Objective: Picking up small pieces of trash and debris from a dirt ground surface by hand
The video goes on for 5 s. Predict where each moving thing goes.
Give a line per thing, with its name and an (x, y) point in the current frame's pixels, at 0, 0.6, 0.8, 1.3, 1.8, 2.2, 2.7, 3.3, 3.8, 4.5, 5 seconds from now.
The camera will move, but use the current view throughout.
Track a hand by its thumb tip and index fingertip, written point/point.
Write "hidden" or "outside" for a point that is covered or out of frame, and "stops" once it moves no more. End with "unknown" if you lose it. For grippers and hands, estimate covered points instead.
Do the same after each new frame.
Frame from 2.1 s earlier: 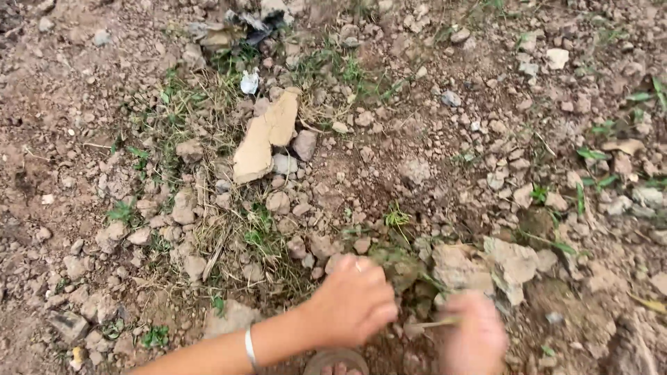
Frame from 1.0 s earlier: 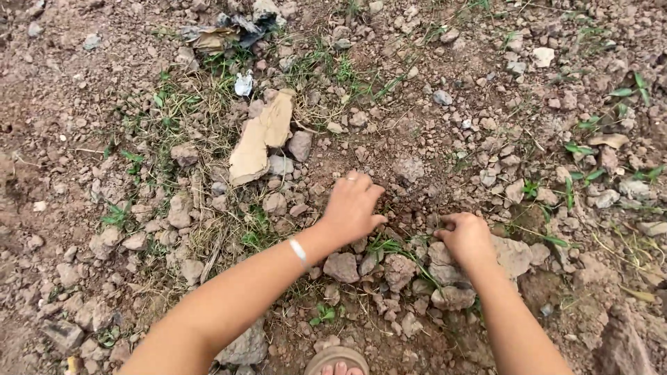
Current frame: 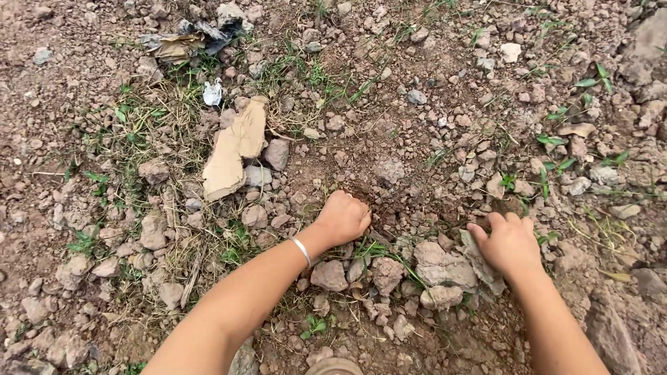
left hand: (368, 218)/(356, 223) (324, 140)/(330, 138) (357, 129)/(336, 87) (361, 120)/(364, 141) (361, 75)/(360, 79) (362, 64)/(363, 61) (429, 26)/(426, 40) (479, 137)/(502, 132) (363, 176)/(312, 150) (454, 236)/(452, 248) (412, 216)/(403, 211)
right hand: (471, 229)/(488, 227) (459, 242)/(459, 251) (409, 279)/(430, 249) (467, 321)/(471, 301) (580, 298)/(575, 274) (561, 136)/(566, 133) outside/(400, 20) (458, 27)/(464, 35) (455, 155)/(447, 137) (456, 222)/(477, 236) (543, 141)/(572, 145)

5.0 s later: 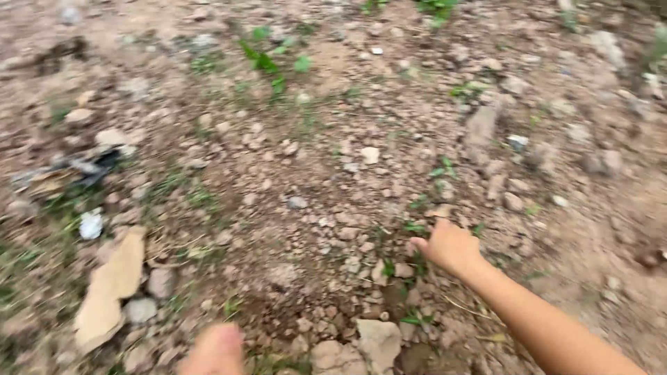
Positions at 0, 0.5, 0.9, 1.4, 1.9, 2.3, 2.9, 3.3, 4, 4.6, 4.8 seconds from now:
green weed sprig with narrow leaves: (443, 169) (443, 169) (443, 169) (443, 169) (443, 169) (443, 169) (443, 169) (443, 169) (438, 206) (434, 241) (432, 254)
left hand: (297, 345)/(291, 337) (243, 319)/(212, 298) (285, 321)/(268, 297) (310, 330)/(303, 307) (330, 336)/(325, 313) (326, 340)/(320, 319) (339, 347)/(335, 327) (331, 348)/(327, 327) (343, 354)/(339, 331) (335, 358)/(332, 335) (340, 355)/(335, 334)
right hand: (413, 240)/(438, 238) (420, 234)/(420, 244) (402, 243)/(428, 216) (430, 224)/(430, 220) (393, 266)/(400, 274) (420, 257)/(421, 264) (407, 264)/(410, 264) (421, 266)/(417, 283) (413, 218)/(429, 223) (434, 230)/(435, 243) (433, 262)/(436, 280)

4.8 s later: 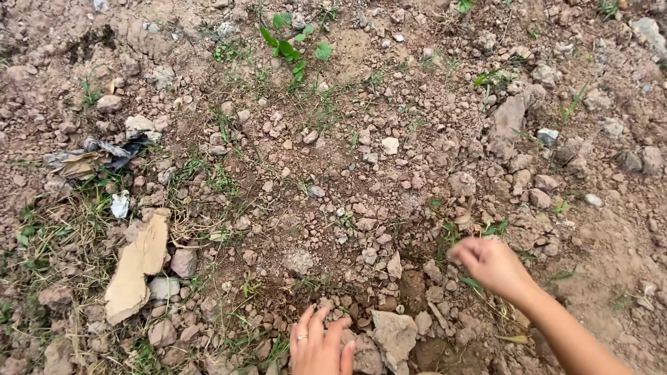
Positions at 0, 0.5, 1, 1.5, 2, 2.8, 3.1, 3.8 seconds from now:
green weed sprig with narrow leaves: (450, 248) (383, 306) (383, 306) (383, 306) (383, 306) (383, 306) (383, 306) hidden
right hand: (452, 256)/(453, 275) (426, 207)/(443, 216) (459, 203)/(453, 209) (429, 220)/(441, 220) (438, 218)/(444, 229) (462, 238)/(447, 228) (462, 296)/(485, 234) (413, 329)/(416, 338)

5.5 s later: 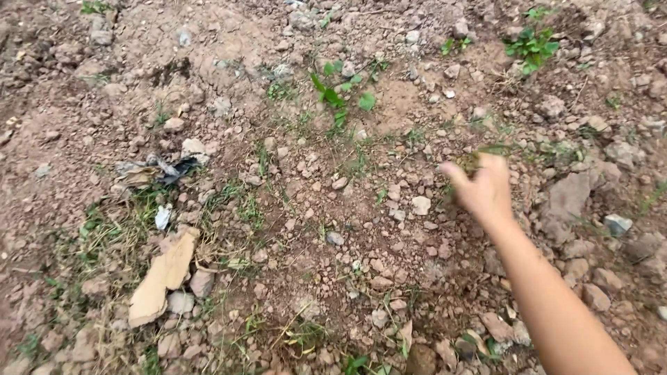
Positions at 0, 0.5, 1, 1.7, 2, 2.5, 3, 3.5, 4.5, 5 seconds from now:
torn tan cardboard piece: (164, 277) (164, 277) (164, 277) (81, 353) outside hidden hidden hidden hidden hidden
bunch of pulled grass: hidden hidden (229, 207) (154, 258) outside (70, 307) stops
right hand: (439, 170)/(471, 162) (436, 187)/(451, 174) (304, 246)/(305, 231) (331, 165)/(343, 169) (208, 242)/(226, 197) (249, 215)/(251, 213) (248, 232)/(249, 226) (254, 170)/(269, 147) (278, 140)/(285, 128) (255, 112)/(279, 84)

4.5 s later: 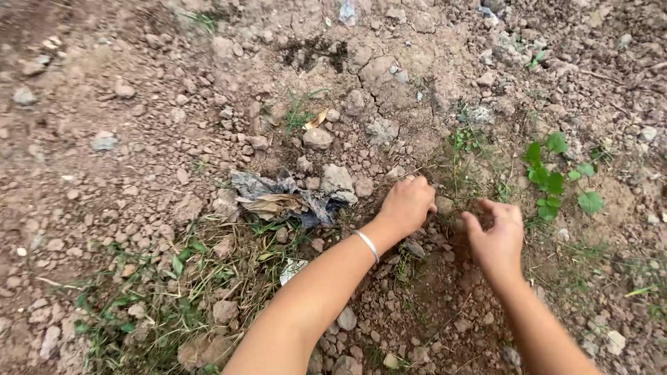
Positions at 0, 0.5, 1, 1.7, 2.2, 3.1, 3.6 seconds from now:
left hand: (437, 208)/(426, 205) (435, 187)/(426, 187) (441, 189)/(430, 190) (479, 126)/(475, 128) (498, 135)/(496, 134) (535, 201)/(516, 183) (538, 203)/(534, 196)
right hand: (467, 217)/(478, 203) (444, 169)/(484, 143) (483, 168)/(488, 171) (494, 121)/(491, 117) (520, 138)/(508, 129) (570, 180)/(574, 150) (613, 176)/(651, 195)

